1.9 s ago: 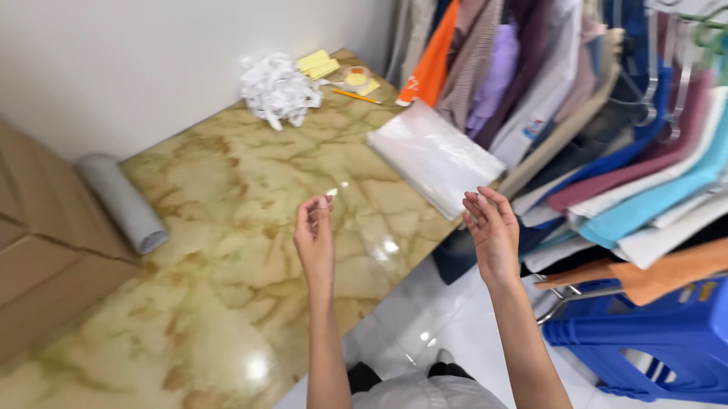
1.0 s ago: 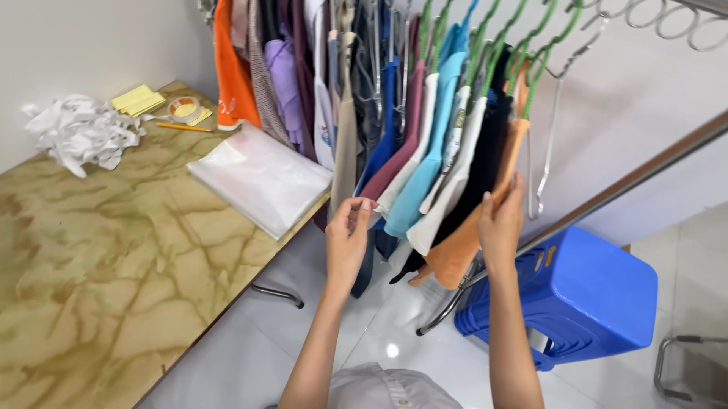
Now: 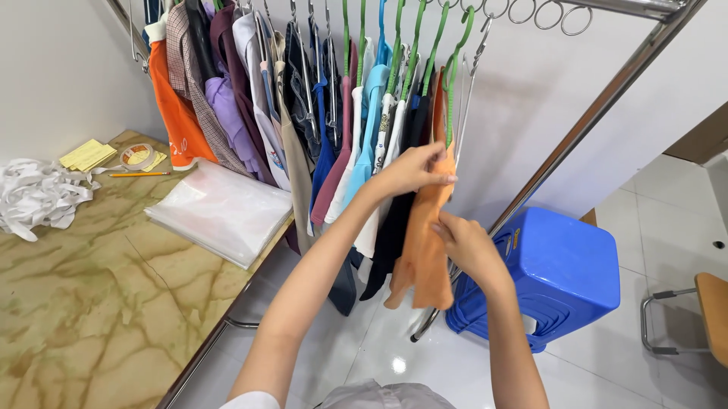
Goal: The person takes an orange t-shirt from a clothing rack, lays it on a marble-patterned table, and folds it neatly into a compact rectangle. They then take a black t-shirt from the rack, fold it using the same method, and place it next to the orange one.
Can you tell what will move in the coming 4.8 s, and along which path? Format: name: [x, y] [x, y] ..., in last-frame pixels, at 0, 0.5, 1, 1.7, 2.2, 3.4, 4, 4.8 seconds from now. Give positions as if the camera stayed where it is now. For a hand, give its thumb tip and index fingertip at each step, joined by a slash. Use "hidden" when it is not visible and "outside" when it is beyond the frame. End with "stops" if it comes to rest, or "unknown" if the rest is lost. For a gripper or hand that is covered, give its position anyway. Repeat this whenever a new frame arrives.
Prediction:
light orange printed t-shirt: [427, 233] [415, 228] [419, 286] [377, 281] [344, 268] [347, 282] [343, 280] [330, 305]
left hand: [451, 178]/[436, 165] [436, 205]/[428, 210] [416, 226]/[404, 227] [367, 264]/[349, 261] [245, 249]/[244, 247] [247, 262]/[242, 272] [251, 251]/[260, 254] [315, 269]/[324, 269]
right hand: [433, 224]/[443, 242] [427, 226]/[425, 209] [446, 237]/[440, 237] [384, 227]/[381, 231] [407, 204]/[414, 208] [413, 225]/[414, 217] [399, 221]/[399, 225] [316, 270]/[311, 261]

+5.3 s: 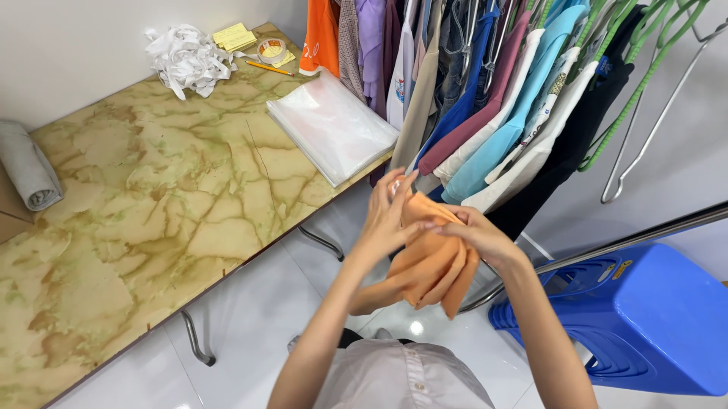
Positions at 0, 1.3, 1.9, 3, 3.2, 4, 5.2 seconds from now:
light orange printed t-shirt: [430, 259] [339, 232] [248, 231] [217, 197] [227, 198] [247, 203] [261, 203]
left hand: [437, 224]/[418, 169] [284, 222]/[274, 216] [181, 220]/[167, 225] [187, 177]/[169, 169] [196, 178]/[178, 172] [190, 192]/[173, 191] [181, 174]/[184, 175]
right hand: [439, 231]/[428, 209] [384, 187]/[384, 190] [279, 178]/[278, 179] [246, 148]/[255, 133] [272, 159]/[274, 143] [293, 151]/[316, 146] [245, 137]/[253, 134]

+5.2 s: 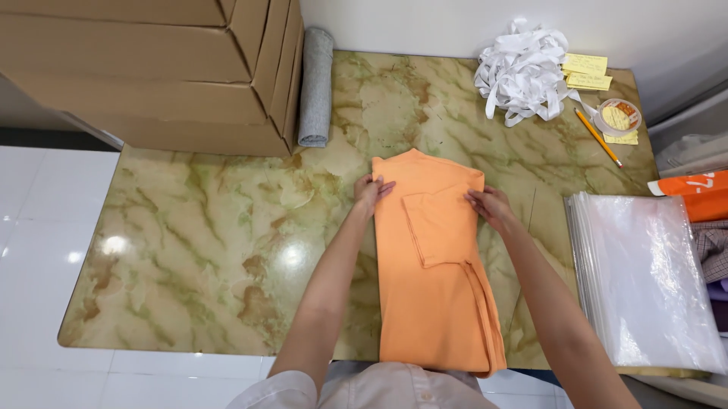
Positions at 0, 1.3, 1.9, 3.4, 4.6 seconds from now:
left hand: [379, 177]/[379, 175] [385, 196]/[374, 180] [402, 209]/[404, 182] [383, 196]/[383, 179] [409, 183]/[408, 173]
right hand: [469, 191]/[474, 189] [469, 197]/[476, 195] [456, 203]/[456, 183] [453, 202]/[448, 178] [424, 202]/[420, 178]

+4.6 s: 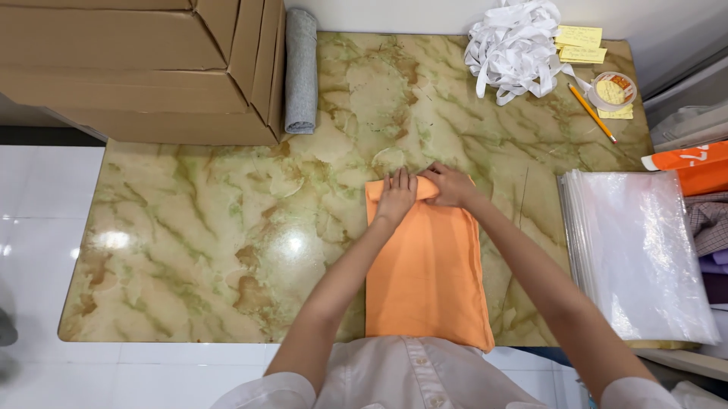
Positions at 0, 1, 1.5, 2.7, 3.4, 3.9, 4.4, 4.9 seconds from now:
left hand: [411, 184]/[410, 173] [420, 207]/[413, 178] [421, 209]/[414, 182] [393, 217]/[401, 195] [400, 235]/[399, 207] [399, 237]/[398, 213] [401, 238]/[401, 215] [400, 238]/[407, 213]
right hand: [427, 204]/[423, 178] [420, 199]/[416, 178] [432, 207]/[426, 187] [405, 224]/[410, 196] [406, 238]/[408, 208] [419, 240]/[425, 210] [417, 246]/[423, 216] [415, 250]/[418, 217]

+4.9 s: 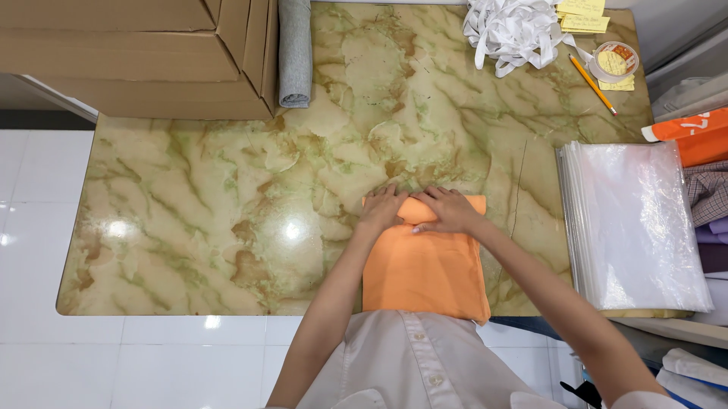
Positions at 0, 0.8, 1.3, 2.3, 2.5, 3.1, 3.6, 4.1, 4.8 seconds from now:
light orange printed t-shirt: [424, 254] [428, 250] [419, 244] [414, 218] [413, 220] stops
left hand: [399, 221]/[405, 196] [396, 190]/[397, 188] [400, 193]/[404, 188] [403, 230]/[405, 206] [403, 234]/[401, 209] [397, 196]/[405, 176] [398, 208]/[387, 182] [376, 206]/[342, 178] [371, 212]/[351, 180]
right hand: [414, 233]/[417, 199] [415, 217]/[416, 184] [416, 219]/[421, 188] [412, 196]/[415, 164] [419, 185]/[422, 167] [405, 205]/[410, 181] [420, 219]/[420, 194] [426, 216]/[416, 185] [425, 223]/[412, 193]

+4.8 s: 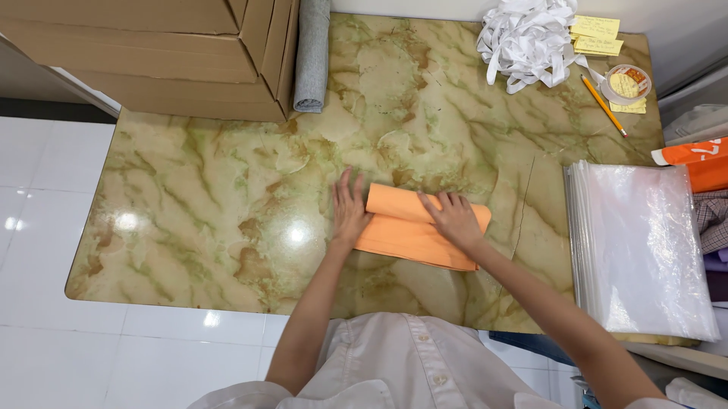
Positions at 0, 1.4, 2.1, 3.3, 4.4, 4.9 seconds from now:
light orange printed t-shirt: [423, 222] [428, 215] [430, 210] [429, 195] [366, 75] [364, 63]
left hand: [378, 208]/[361, 174] [409, 217]/[417, 186] [408, 218]/[423, 186] [419, 221]/[404, 197] [381, 104]/[358, 74] [374, 121]/[369, 95]
right hand: [431, 223]/[420, 191] [420, 227]/[420, 192] [435, 224]/[429, 188] [438, 207]/[449, 169] [437, 193]/[457, 157] [435, 190]/[455, 153]

